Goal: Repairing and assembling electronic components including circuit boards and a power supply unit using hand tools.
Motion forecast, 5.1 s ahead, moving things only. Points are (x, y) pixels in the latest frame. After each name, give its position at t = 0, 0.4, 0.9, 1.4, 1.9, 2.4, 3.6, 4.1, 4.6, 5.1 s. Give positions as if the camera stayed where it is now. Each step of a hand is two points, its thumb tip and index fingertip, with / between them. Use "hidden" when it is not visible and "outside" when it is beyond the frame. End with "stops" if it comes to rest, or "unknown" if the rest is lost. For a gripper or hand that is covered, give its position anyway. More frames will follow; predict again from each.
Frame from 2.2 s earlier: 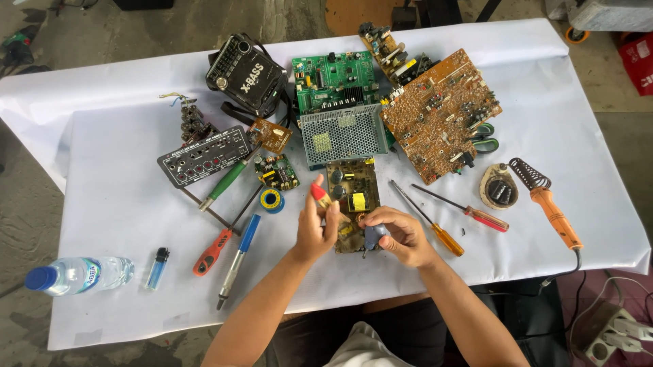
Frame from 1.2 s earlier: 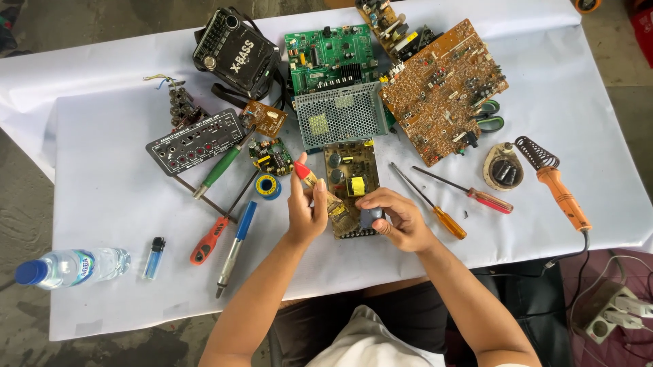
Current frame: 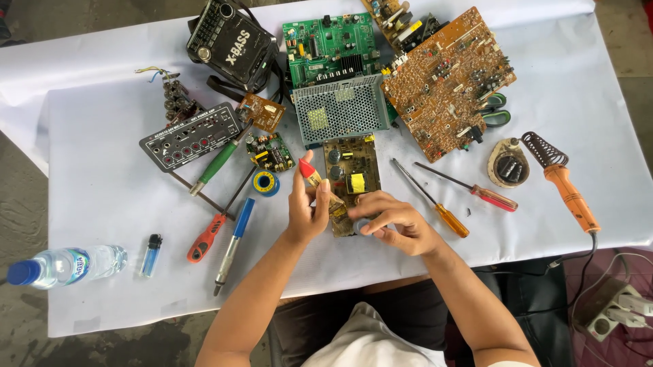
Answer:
right hand: (372, 234)/(360, 236) (369, 242)/(361, 233) (369, 235)/(358, 233) (369, 237)/(358, 231) (370, 235)/(358, 228) (369, 243)/(359, 229) (366, 237)/(362, 225) (365, 246)/(359, 239) (373, 239)/(353, 236) (373, 245)/(348, 242)

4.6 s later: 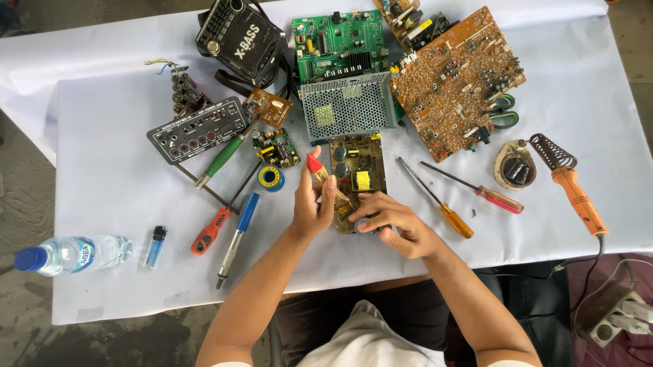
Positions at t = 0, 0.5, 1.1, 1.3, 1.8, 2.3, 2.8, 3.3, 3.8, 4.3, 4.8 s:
right hand: (378, 236)/(358, 233) (377, 242)/(352, 239) (377, 249)/(355, 240) (380, 243)/(357, 237) (380, 232)/(360, 226) (380, 229)/(361, 225) (379, 228)/(359, 226) (365, 242)/(365, 227) (367, 236)/(355, 232) (364, 243)/(361, 232) (360, 237)/(353, 229)

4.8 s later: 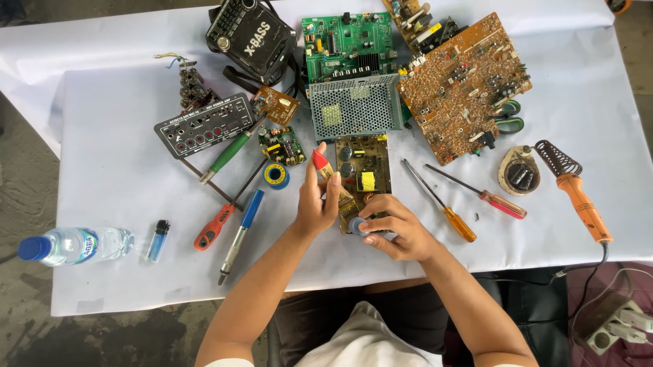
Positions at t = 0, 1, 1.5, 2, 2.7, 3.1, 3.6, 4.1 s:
screwdriver with gray-blue handle: (358, 225) (367, 223) (373, 231) (369, 229) (368, 227) (368, 225) (372, 217) (376, 213)
left hand: (336, 176)/(325, 145) (337, 177)/(325, 145) (337, 177)/(325, 145) (337, 178)/(326, 146) (336, 178)/(324, 146) (333, 176)/(323, 145) (341, 176)/(337, 143) (352, 186)/(352, 152)
right hand: (366, 237)/(359, 228) (369, 238)/(361, 226) (358, 255)/(355, 226) (365, 235)/(347, 223) (362, 233)/(349, 224) (366, 231)/(351, 220) (372, 219)/(355, 214) (381, 214)/(363, 211)

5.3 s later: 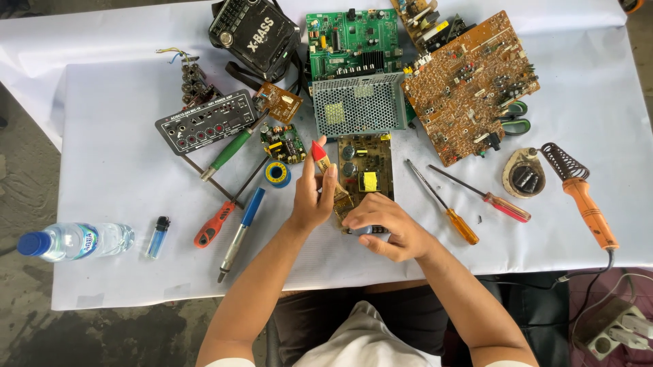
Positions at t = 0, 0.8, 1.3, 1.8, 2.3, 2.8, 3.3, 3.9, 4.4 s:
screwdriver with gray-blue handle: (366, 229) (359, 227) (359, 224) (354, 238) (354, 237) (362, 224) (359, 225) stops
right hand: (362, 238)/(343, 226) (357, 236)/(351, 231) (357, 237)/(348, 235) (356, 249)/(338, 238) (356, 252)/(341, 236) (369, 232)/(351, 219) stops

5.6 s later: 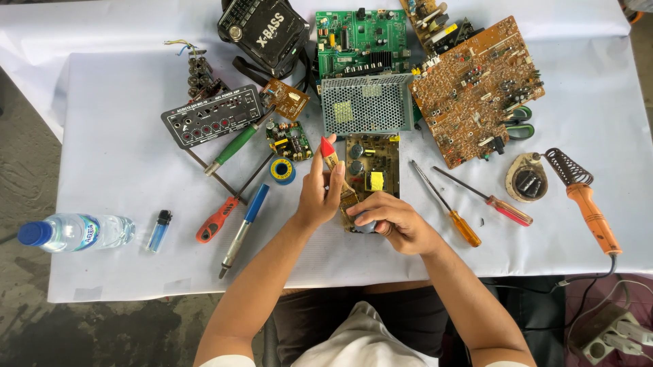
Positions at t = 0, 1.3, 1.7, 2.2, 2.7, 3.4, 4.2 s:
screwdriver with gray-blue handle: (364, 222) (355, 234) (357, 229) (390, 204) (388, 194) (397, 189) (383, 195)
left hand: (340, 166)/(336, 136) (341, 166)/(337, 137) (341, 167)/(337, 138) (335, 166)/(332, 137) (325, 161)/(315, 134) (336, 171)/(320, 140) (334, 170)/(323, 139)
right hand: (375, 227)/(354, 224) (347, 249)/(342, 230) (347, 244)/(352, 227) (399, 202)/(395, 188) (391, 187)/(384, 182) (397, 183)/(400, 171) (377, 199)/(380, 186)

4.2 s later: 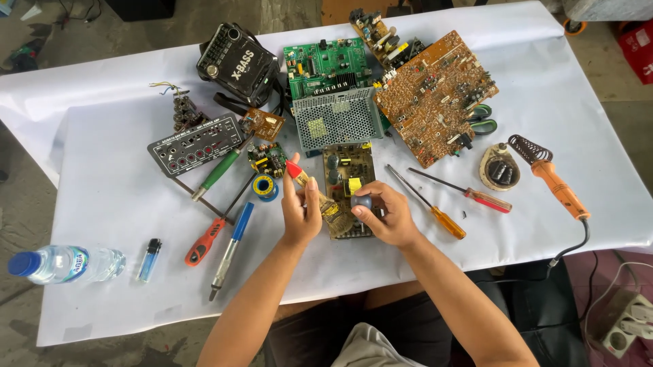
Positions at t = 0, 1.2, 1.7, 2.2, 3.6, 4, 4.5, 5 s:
paintbrush with red-tipped handle: (318, 196) (291, 185) (276, 177) (283, 178) (277, 244) (280, 270) stops
screwdriver with gray-blue handle: (361, 202) (378, 178) (347, 177) (370, 161) (388, 146) (388, 142) stops
open power supply unit with yellow transformer: (351, 190) (360, 202) (349, 214) stops
perforated metal cover: (338, 119) (338, 119) (338, 119) (338, 119) (336, 120) (335, 117) (335, 116) (331, 102)
left hand: (311, 183)/(298, 156) (276, 176)/(254, 155) (260, 177)/(232, 158) (288, 180)/(244, 161) (306, 286)/(283, 241) (322, 220)/(305, 185) (328, 135)/(298, 112) (296, 118)/(275, 106)
right hand: (356, 206)/(358, 194) (373, 180)/(381, 182) (345, 181)/(333, 185) (359, 185)/(350, 175) (373, 138)/(384, 151) (373, 137)/(378, 143) (376, 139)/(374, 140) (374, 138)/(369, 136)

